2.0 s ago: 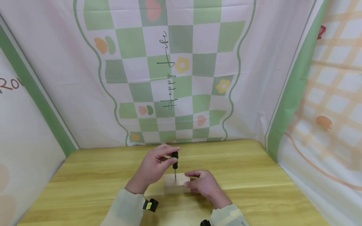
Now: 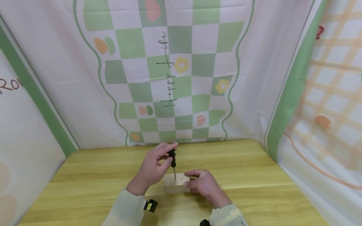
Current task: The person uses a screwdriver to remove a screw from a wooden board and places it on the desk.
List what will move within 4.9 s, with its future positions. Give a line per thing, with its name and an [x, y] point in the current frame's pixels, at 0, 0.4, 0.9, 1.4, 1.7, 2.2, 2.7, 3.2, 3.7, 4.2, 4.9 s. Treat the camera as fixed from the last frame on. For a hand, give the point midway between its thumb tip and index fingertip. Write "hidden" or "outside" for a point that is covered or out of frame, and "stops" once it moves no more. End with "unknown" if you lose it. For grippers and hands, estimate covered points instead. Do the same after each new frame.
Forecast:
black-handled screwdriver: [173, 162] [173, 161] [172, 161] [171, 161] [171, 161] [172, 161] [171, 161] [169, 160] [146, 177] [130, 198] [129, 204]
left hand: [184, 151] [184, 151] [183, 150] [181, 150] [181, 150] [181, 151] [181, 150] [177, 146] [157, 159] [143, 177] [142, 187]

